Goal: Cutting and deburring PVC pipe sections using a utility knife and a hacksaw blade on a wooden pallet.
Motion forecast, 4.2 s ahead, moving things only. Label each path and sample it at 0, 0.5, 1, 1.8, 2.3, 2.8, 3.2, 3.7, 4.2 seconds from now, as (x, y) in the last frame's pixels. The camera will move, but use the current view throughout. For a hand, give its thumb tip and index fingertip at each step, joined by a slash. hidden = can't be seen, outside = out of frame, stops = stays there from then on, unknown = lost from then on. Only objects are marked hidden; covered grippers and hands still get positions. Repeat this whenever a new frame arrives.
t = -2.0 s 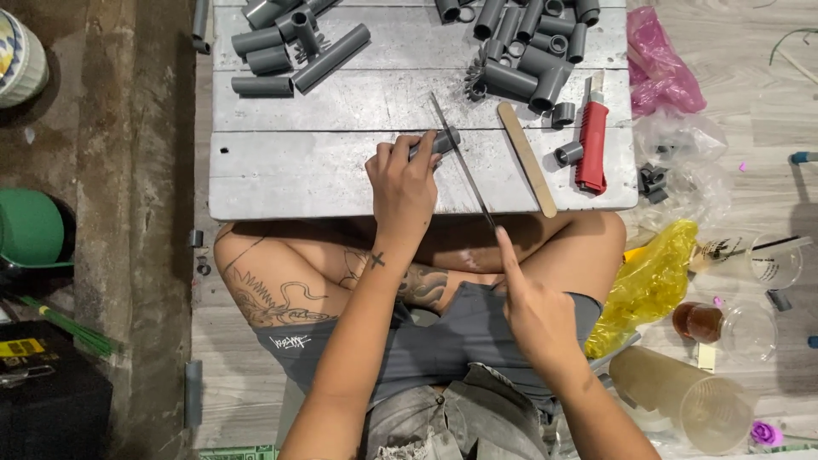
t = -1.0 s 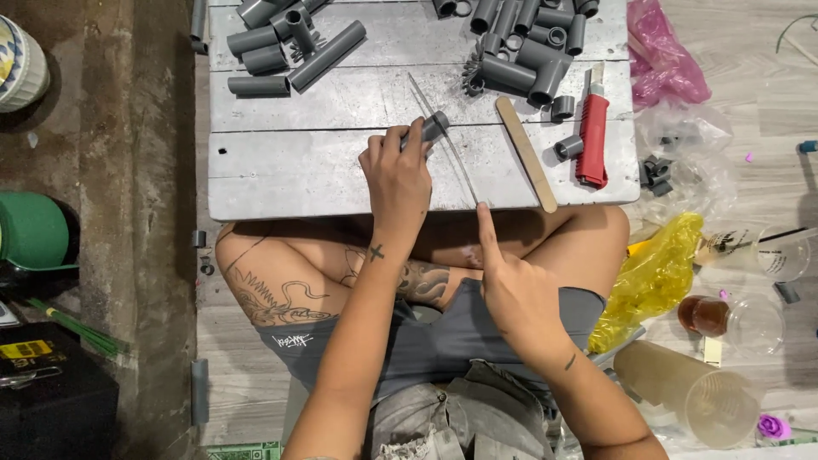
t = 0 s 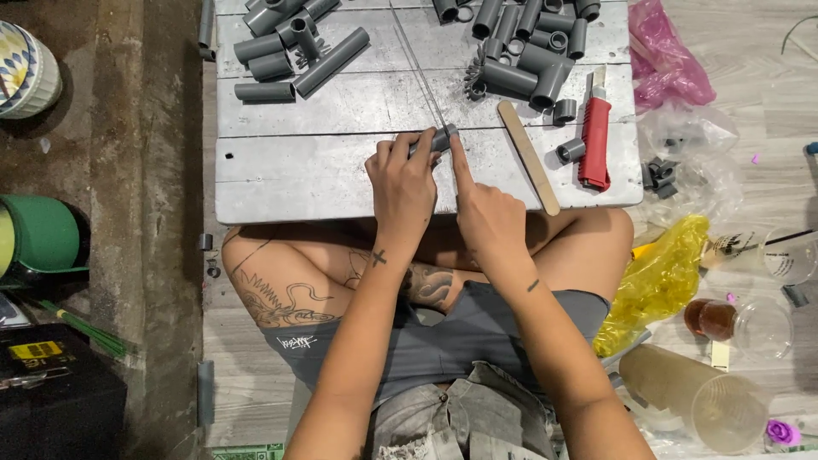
hacksaw blade with black taped handle: (429, 89) (468, 181) (439, 110) (460, 161) (453, 148) (433, 101) (453, 149) (453, 151) (428, 97)
right hand: (476, 200)/(459, 136) (516, 283)/(492, 226) (482, 225)/(465, 162) (505, 253)/(487, 209) (501, 253)/(477, 203) (480, 210)/(463, 150) (488, 256)/(476, 200) (496, 265)/(479, 205) (471, 212)/(457, 149)

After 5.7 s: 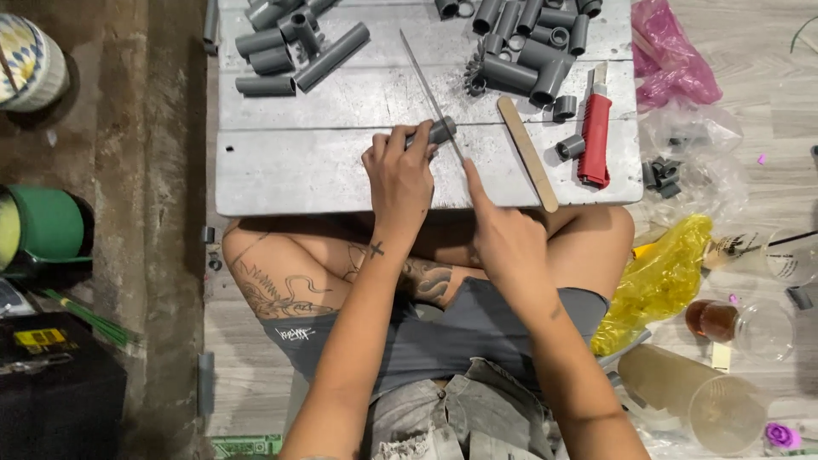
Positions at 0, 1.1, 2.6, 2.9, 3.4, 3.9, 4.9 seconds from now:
hacksaw blade with black taped handle: (442, 118) (433, 100) (426, 88) (464, 165) (427, 97) stops
right hand: (487, 226)/(472, 163) (472, 193)/(456, 132) (467, 182)/(450, 124) (516, 270)/(495, 210) (476, 196)/(454, 136) (479, 200)/(459, 142) (470, 188)/(455, 134)

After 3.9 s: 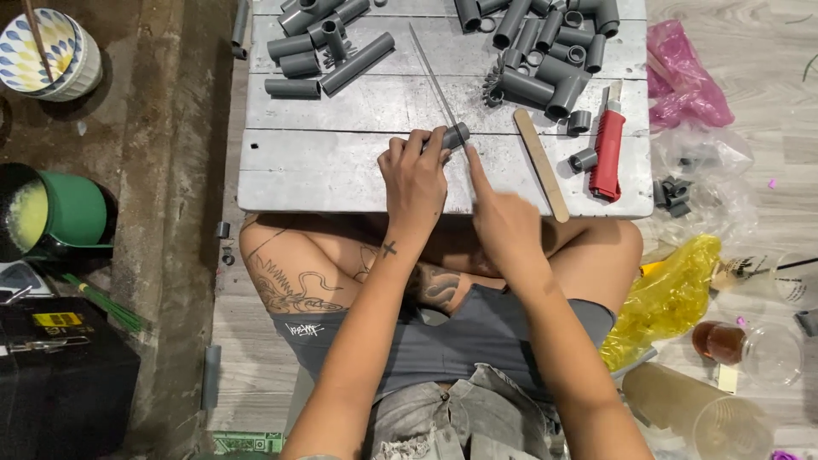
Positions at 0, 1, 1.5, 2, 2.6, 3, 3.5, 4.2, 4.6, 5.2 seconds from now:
hacksaw blade with black taped handle: (446, 109) (444, 108) (483, 191) (443, 106) (483, 186) (444, 109) (491, 208) (460, 142) (473, 173) (474, 182)
right hand: (490, 210)/(473, 152) (482, 198)/(470, 144) (528, 288)/(511, 234) (481, 200)/(470, 145) (528, 279)/(510, 224) (482, 197)/(466, 141) (536, 299)/(517, 251) (500, 246)/(484, 183) (507, 265)/(498, 213) (517, 278)/(501, 224)

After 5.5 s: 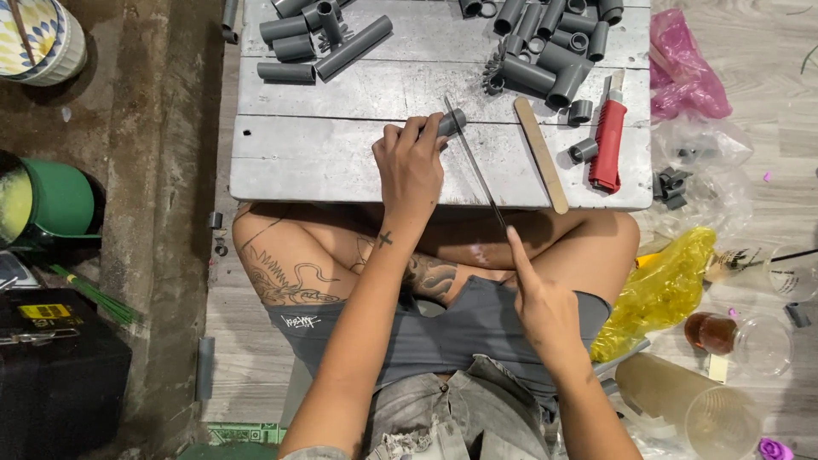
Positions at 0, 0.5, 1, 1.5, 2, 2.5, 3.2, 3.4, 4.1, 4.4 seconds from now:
hacksaw blade with black taped handle: (486, 185) (470, 155) (472, 158) (481, 182) (458, 116) (468, 144) (463, 144) (467, 142) (470, 151) (470, 148)
short gray PVC pipe with scored end: (433, 129) (433, 131) (434, 133) (432, 129) (435, 133) (439, 141) (438, 149) (439, 140) (441, 146) (442, 147)
left hand: (445, 134)/(441, 116) (444, 135)/(441, 118) (447, 137)/(445, 119) (445, 133)/(442, 115) (450, 136)/(448, 117) (454, 148)/(457, 123) (444, 149)/(448, 132) (449, 147)/(449, 124) (447, 159)/(451, 131) (445, 160)/(453, 134)
right hand: (530, 276)/(512, 229) (511, 253)/(495, 200) (506, 253)/(495, 200) (522, 279)/(505, 230) (491, 217)/(479, 162) (474, 233)/(473, 187) (472, 235)/(474, 191) (480, 224)/(485, 180) (487, 225)/(488, 180) (496, 228)/(493, 186)

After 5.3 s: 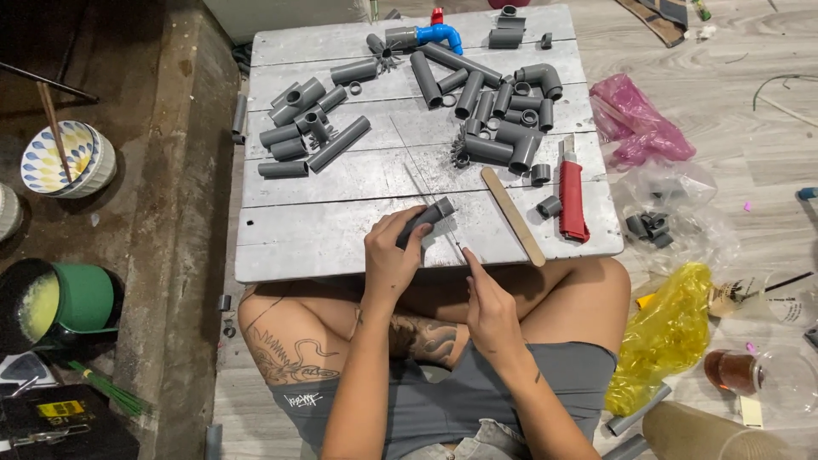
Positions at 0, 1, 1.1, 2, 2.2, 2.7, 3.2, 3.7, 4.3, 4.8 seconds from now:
hacksaw blade with black taped handle: (442, 226) (518, 201) (493, 207) (511, 217) (493, 228) (462, 223) (496, 234) (466, 198) (432, 201) (424, 223)
left hand: (430, 222)/(426, 207) (434, 226)/(429, 209) (434, 227)/(430, 210) (425, 223)/(433, 209) (422, 219)/(435, 203) (423, 218)/(436, 200) (428, 221)/(430, 203) (497, 274)/(495, 270) (457, 239)/(458, 243) (386, 166)/(393, 171)
right hand: (474, 277)/(463, 244) (505, 286)/(508, 262) (505, 287)/(505, 264) (522, 290)/(513, 290) (512, 295)/(507, 294) (488, 289)/(487, 291) (514, 311)/(509, 301) (484, 292)/(465, 288) (464, 280)/(449, 292) (461, 287)/(450, 304)

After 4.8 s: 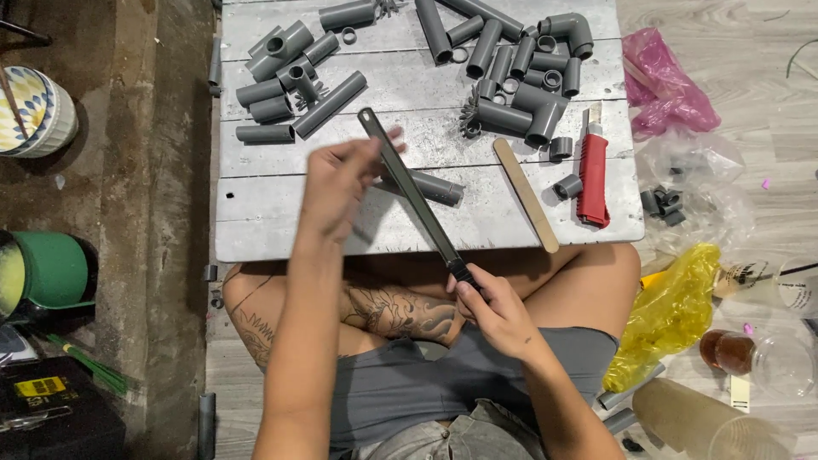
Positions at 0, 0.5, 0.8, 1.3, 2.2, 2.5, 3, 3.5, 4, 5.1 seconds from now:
hacksaw blade with black taped handle: (422, 204) (497, 179) (508, 177) (491, 186) (503, 185) (503, 185) (487, 184) (485, 186) (488, 185) (503, 200)
short gray PVC pipe with scored end: (426, 185) (426, 185) (426, 185) (426, 185) (426, 185) (426, 185) (405, 174) (398, 88) hidden (404, 85)
long gray PVC pipe: (482, 14) (482, 14) (482, 14) (482, 14) (482, 14) (482, 14) (482, 14) (482, 14) (482, 14) (467, 139)
left hand: (379, 138)/(387, 144) (306, 129)/(325, 115) (282, 132)/(292, 107) (287, 114)/(297, 144) (422, 222)/(410, 198) (468, 247)/(441, 250) (396, 184)/(401, 160) (390, 99)/(383, 87) (453, 23)/(462, 10) (463, 146)/(476, 106)
right hand: (462, 280)/(449, 297) (516, 260)/(482, 242) (520, 264)/(495, 237) (527, 243)/(529, 212) (520, 189)/(434, 155) (531, 240)/(465, 195) (525, 237)/(520, 219) (529, 239)/(524, 220) (531, 244)/(527, 218) (510, 229)/(538, 182)

